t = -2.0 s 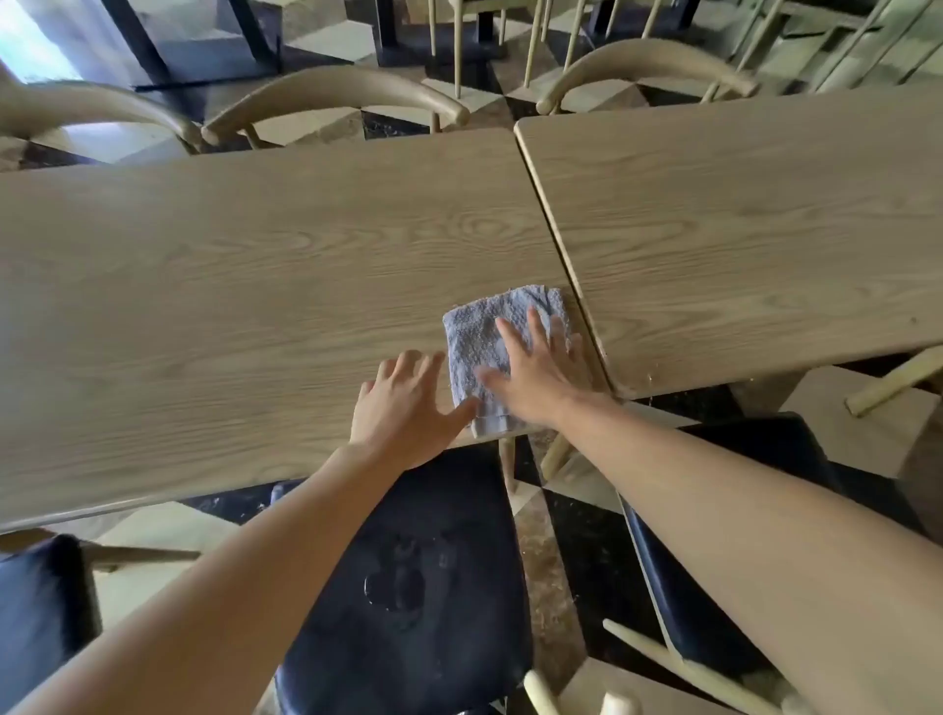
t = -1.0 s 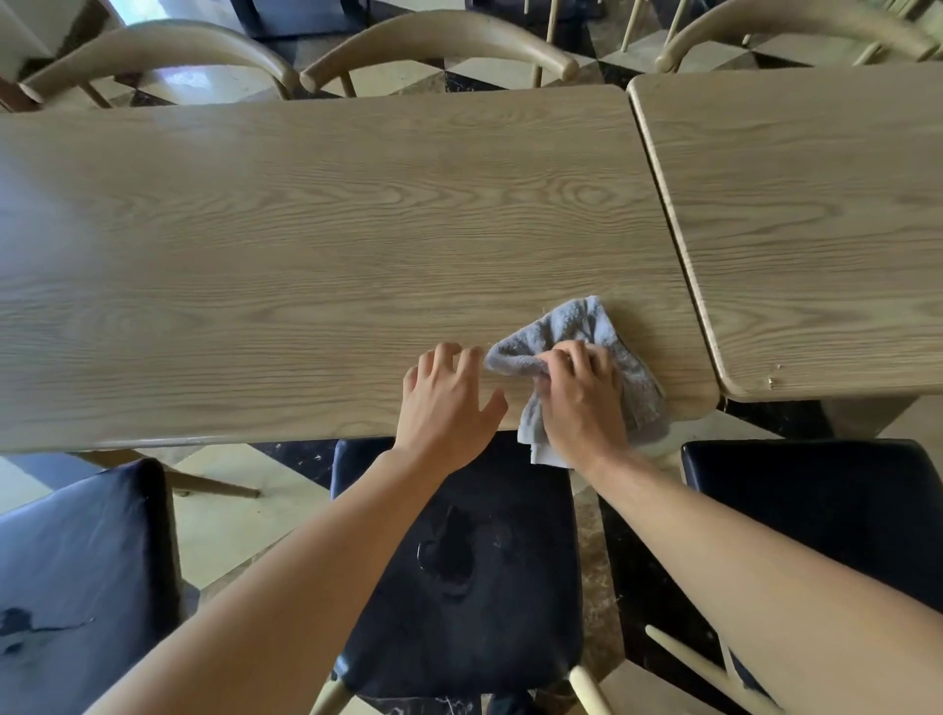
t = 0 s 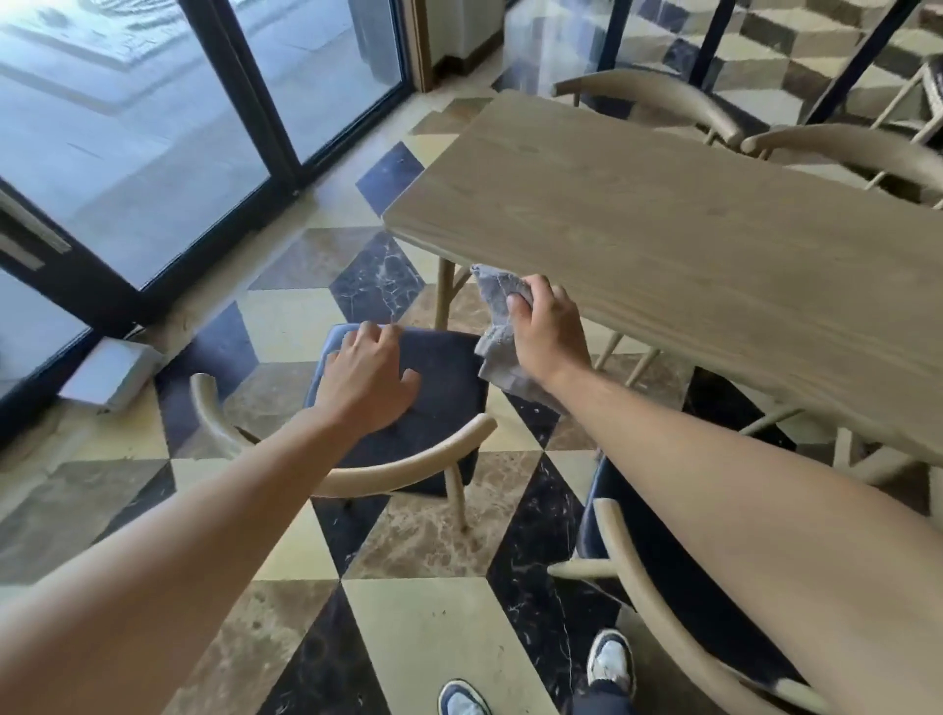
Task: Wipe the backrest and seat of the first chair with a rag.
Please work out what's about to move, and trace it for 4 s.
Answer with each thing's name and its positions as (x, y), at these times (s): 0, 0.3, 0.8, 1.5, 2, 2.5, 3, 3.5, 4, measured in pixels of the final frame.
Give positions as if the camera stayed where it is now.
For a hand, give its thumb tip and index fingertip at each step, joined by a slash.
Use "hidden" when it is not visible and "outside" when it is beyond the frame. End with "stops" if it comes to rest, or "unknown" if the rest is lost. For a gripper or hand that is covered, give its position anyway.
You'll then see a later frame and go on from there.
light grey rag: (505, 333) (432, 349) (389, 366) (405, 359) (434, 435) (381, 444) (421, 431) (422, 435) (274, 461)
left hand: (409, 366)/(398, 330) (344, 376)/(330, 342) (323, 358)/(319, 342) (301, 366)/(309, 350) (221, 390)/(224, 384) (225, 398)/(220, 401) (222, 403)/(228, 396) (225, 398)/(227, 392) (227, 397)/(229, 394)
right hand: (515, 295)/(519, 294) (437, 310)/(441, 314) (386, 337)/(383, 346) (404, 340)/(413, 342) (427, 411)/(431, 411) (359, 439)/(362, 458) (407, 419)/(422, 444) (405, 434)/(410, 453) (195, 432)/(236, 425)

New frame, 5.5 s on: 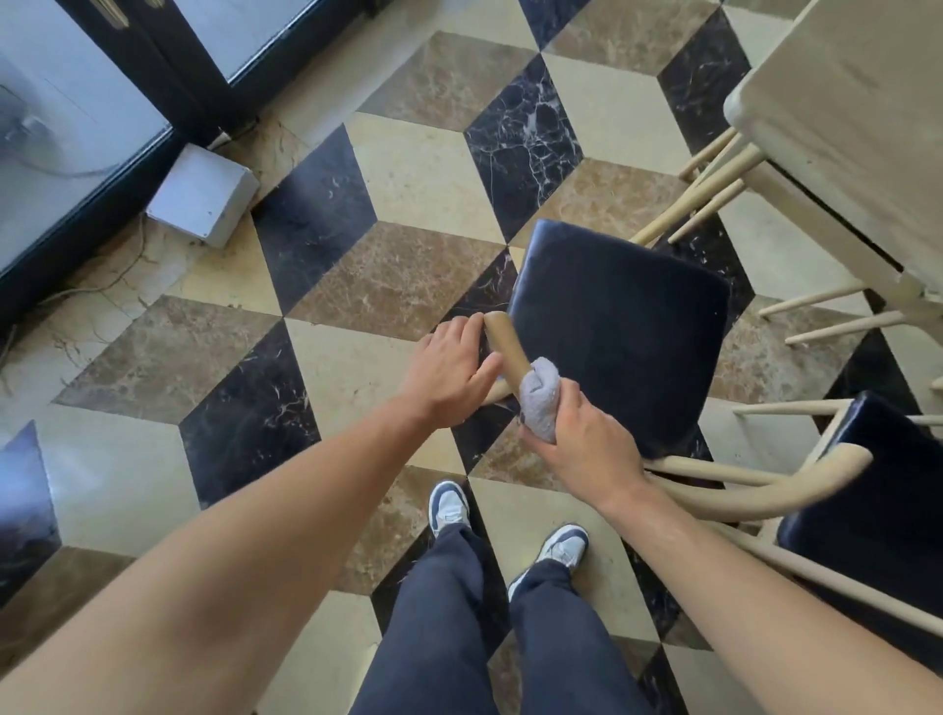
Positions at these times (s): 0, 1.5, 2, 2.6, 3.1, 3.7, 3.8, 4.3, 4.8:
light grey rag: (541, 401) (545, 344) (565, 265) (568, 350) (544, 248) (572, 295) (572, 281) (556, 234) (673, 267)
left hand: (495, 349)/(481, 321) (504, 304)/(510, 292) (524, 309)/(524, 308) (522, 296)/(530, 295) (518, 310)/(521, 306) (548, 279)/(545, 261) (549, 288)/(544, 268) (536, 317)/(546, 286) (548, 317)/(542, 298)
right hand: (518, 427)/(558, 395) (535, 305)/(547, 331) (551, 258)/(573, 243) (525, 368)/(519, 349) (540, 250)/(522, 228) (528, 317)/(523, 286) (539, 298)/(528, 282) (530, 223)/(536, 214) (667, 242)/(680, 251)

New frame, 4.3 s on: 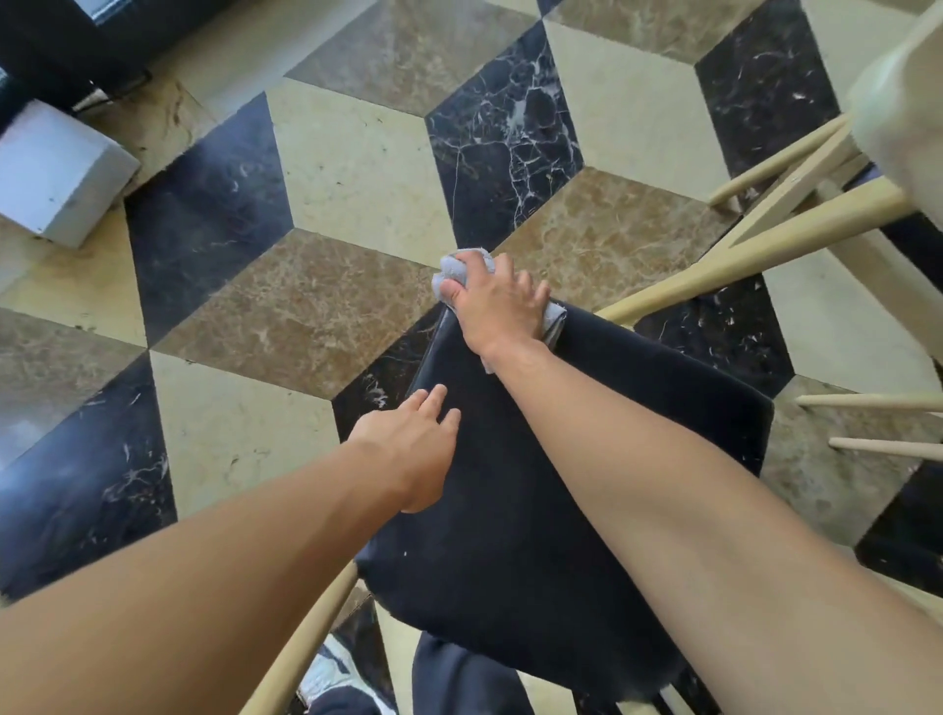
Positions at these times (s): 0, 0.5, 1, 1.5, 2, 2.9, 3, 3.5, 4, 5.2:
light grey rag: (494, 299) (684, 372) (530, 329) (756, 430) (630, 451) (539, 447) (634, 442) (528, 435) (486, 422) (575, 609)
left hand: (425, 459)/(458, 394) (454, 454)/(456, 406) (445, 452)/(460, 405) (523, 408)/(513, 398) (499, 393)/(520, 360) (403, 421)/(410, 396) (402, 429)/(408, 404) (404, 427)/(434, 394) (403, 393)/(409, 388) (476, 501)/(471, 486)
right hand: (447, 280)/(464, 261) (677, 333)/(698, 344) (500, 334)/(516, 293) (760, 407)/(779, 396) (595, 458)/(593, 421) (516, 427)/(532, 397) (633, 417)/(658, 396) (482, 435)/(492, 397) (449, 415)/(462, 380) (562, 659)/(517, 641)

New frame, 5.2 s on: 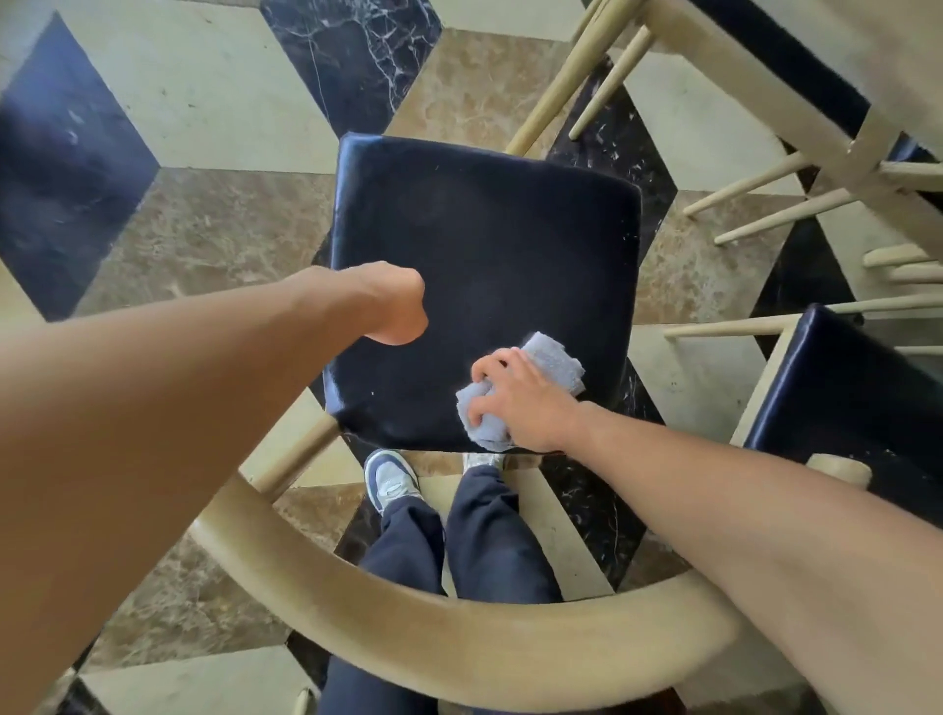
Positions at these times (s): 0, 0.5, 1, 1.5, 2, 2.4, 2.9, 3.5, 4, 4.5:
light grey rag: (516, 386) (520, 390) (634, 298) (614, 306) (562, 255) (476, 404) (458, 238) (375, 218) (565, 244) (508, 447)
left hand: (405, 310)/(401, 309) (431, 337)/(423, 333) (522, 321)/(515, 308) (496, 326)/(500, 310) (464, 324)/(460, 304) (362, 323)/(352, 316) (345, 323)/(332, 311) (321, 257)/(314, 231) (382, 273)/(384, 253) (475, 343)/(462, 317)
right hand: (516, 423)/(479, 424) (527, 449)/(521, 461) (640, 314)/(623, 310) (602, 329)/(575, 306) (564, 225)/(560, 195) (461, 452)/(427, 416) (465, 202)/(457, 184) (327, 214)/(330, 177) (549, 229)/(582, 210) (498, 419)/(502, 393)

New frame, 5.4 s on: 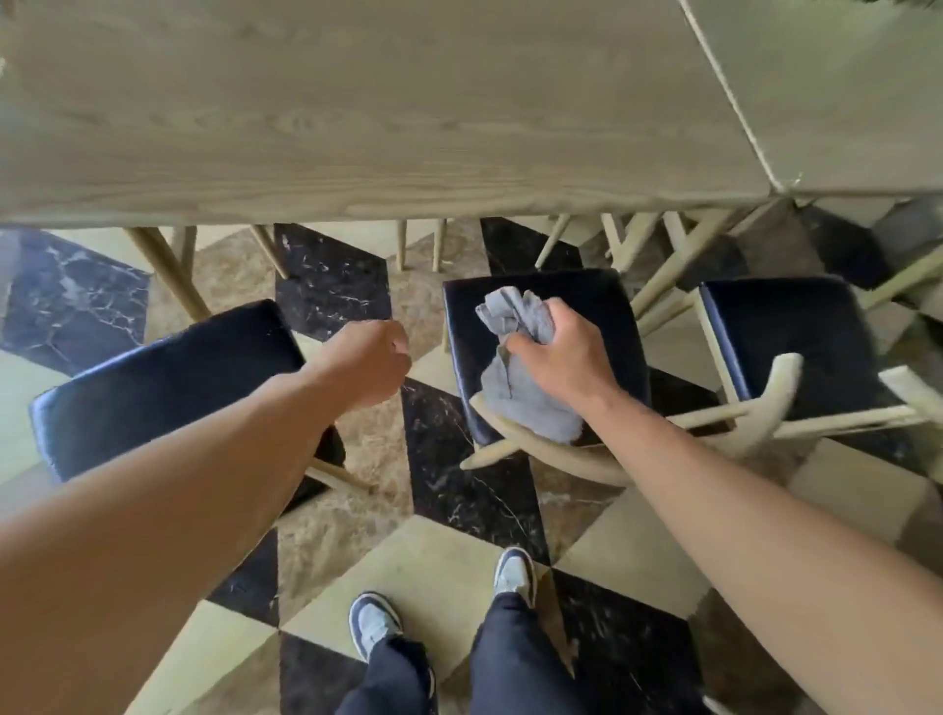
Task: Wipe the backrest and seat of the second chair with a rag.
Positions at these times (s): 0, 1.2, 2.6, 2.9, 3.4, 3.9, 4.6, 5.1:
light grey rag: (522, 363) (592, 452) (771, 406) (770, 396) (788, 383) (722, 333) (662, 328) (589, 308)
left hand: (395, 349)/(407, 342) (491, 395)/(483, 410) (595, 455)/(585, 474) (674, 396)/(639, 403) (694, 418)/(687, 442) (671, 367)/(666, 372) (638, 364)/(629, 371) (608, 372)/(587, 367)
right hand: (509, 335)/(531, 337) (583, 493)/(573, 447) (779, 440)/(763, 427) (785, 427)/(746, 415) (811, 413)/(770, 397) (720, 343)/(710, 312) (651, 325)/(648, 327) (593, 327)/(579, 311)

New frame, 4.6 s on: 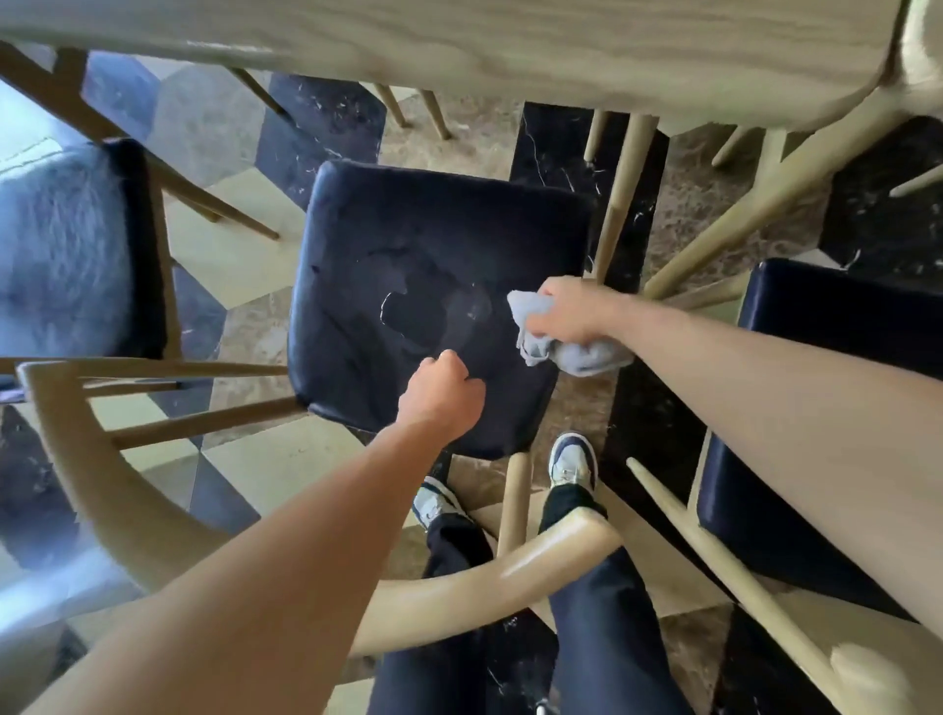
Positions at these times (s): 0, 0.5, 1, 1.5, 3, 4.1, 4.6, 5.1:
light grey rag: (560, 336) (490, 259) (504, 260) (463, 421) (421, 205) (331, 232) (401, 182) (315, 306)
left hand: (467, 381)/(460, 384) (456, 369)/(446, 347) (416, 379)/(408, 378) (392, 392)/(383, 387) (343, 358)/(337, 326) (375, 387)/(354, 334) (329, 383)/(314, 342) (322, 373)/(316, 344)
right hand: (535, 326)/(543, 324) (483, 291)/(475, 259) (513, 286)/(506, 232) (493, 441)/(460, 419) (398, 222)/(400, 194) (304, 253)/(306, 228) (386, 187)/(388, 155) (289, 340)/(296, 320)

